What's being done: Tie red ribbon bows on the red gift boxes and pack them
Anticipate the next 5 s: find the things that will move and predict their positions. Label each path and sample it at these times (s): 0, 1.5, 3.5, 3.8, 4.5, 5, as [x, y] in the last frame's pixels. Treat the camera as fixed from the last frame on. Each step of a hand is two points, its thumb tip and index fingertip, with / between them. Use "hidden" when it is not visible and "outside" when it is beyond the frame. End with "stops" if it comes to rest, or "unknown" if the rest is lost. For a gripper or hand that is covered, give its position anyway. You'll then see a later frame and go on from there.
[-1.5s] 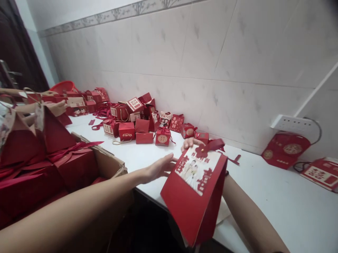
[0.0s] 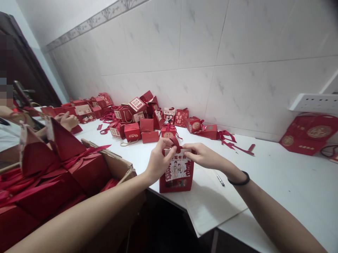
ballpoint pen: [219, 179] [219, 179] hidden hidden [215, 163] [202, 162]
tapered red gift box with couple picture: [176, 169] [179, 174] outside outside [54, 146] [37, 164]
left hand: [174, 147]/[172, 146] [178, 150]/[178, 152] outside outside [70, 138]/[58, 132] [185, 217]/[197, 197]

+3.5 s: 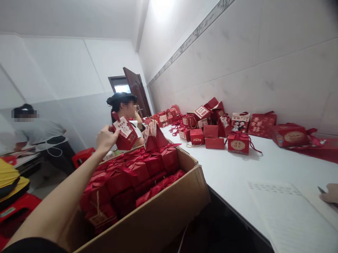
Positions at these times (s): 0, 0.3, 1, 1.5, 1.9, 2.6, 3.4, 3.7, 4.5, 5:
ballpoint pen: hidden hidden outside [297, 184] outside [330, 196] [287, 195] stops
tapered red gift box with couple picture: [125, 134] [135, 141] [158, 135] [138, 144] stops
left hand: [119, 130]/[115, 131] [134, 134]/[129, 134] [167, 132]/[162, 128] [257, 236]/[282, 225] [272, 238]/[282, 239] [266, 230]/[279, 229] [270, 241]/[285, 240] [269, 239]/[285, 240] [272, 243]/[285, 241] [272, 244]/[289, 242]

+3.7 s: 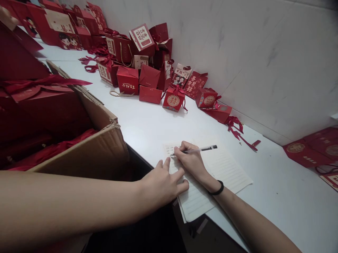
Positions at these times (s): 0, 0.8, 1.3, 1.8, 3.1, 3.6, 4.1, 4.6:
ballpoint pen: [195, 150] [195, 150] [194, 151] [193, 152] [193, 158] [196, 151] stops
square red gift box with ribbon: [174, 98] [174, 98] [174, 98] [174, 98] [174, 98] [174, 98] [168, 103] [185, 120]
left hand: [173, 187]/[183, 182] [174, 190]/[182, 182] [174, 190]/[184, 182] [174, 189]/[183, 183] [175, 191]/[184, 181] [176, 180]/[183, 178] [172, 183]/[179, 177] [184, 149]/[184, 148]
right hand: [175, 148]/[184, 156] [175, 149]/[183, 156] [172, 148]/[181, 156] [173, 150]/[181, 156] [185, 141]/[183, 139] [186, 126]/[185, 118] [168, 101]/[186, 90] [193, 134]/[196, 99]

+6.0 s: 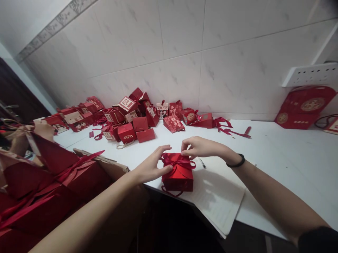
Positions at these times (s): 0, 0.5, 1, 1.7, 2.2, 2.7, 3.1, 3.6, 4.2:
left hand: [172, 166]/[173, 149] [172, 164]/[169, 166] [172, 165]/[170, 167] [170, 163]/[168, 166] [172, 163]/[168, 165] [171, 161]/[169, 165] [171, 161]/[168, 166] stops
right hand: [183, 155]/[184, 156] [180, 156]/[183, 158] [184, 160]/[188, 161] [184, 165]/[189, 169] [179, 157]/[171, 151] [181, 161]/[187, 164] [183, 168]/[193, 168] [190, 183]/[203, 185] [159, 185]/[167, 176]

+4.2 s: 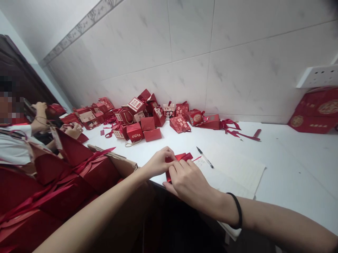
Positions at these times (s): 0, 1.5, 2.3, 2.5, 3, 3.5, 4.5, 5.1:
square red gift box with ribbon: [178, 167] [181, 165] [181, 176] stops
left hand: [175, 162]/[176, 165] [176, 163]/[176, 166] [179, 164]/[175, 166] [178, 164]/[174, 165] [168, 154]/[160, 167] [167, 155]/[161, 162] [169, 164]/[165, 160] [163, 162]/[166, 159]
right hand: [166, 180]/[172, 172] [161, 188]/[167, 191] [190, 167]/[203, 170] [192, 170]/[207, 174] [180, 153]/[194, 158] [183, 157]/[196, 161] [193, 168]/[204, 171] [193, 169]/[206, 173]

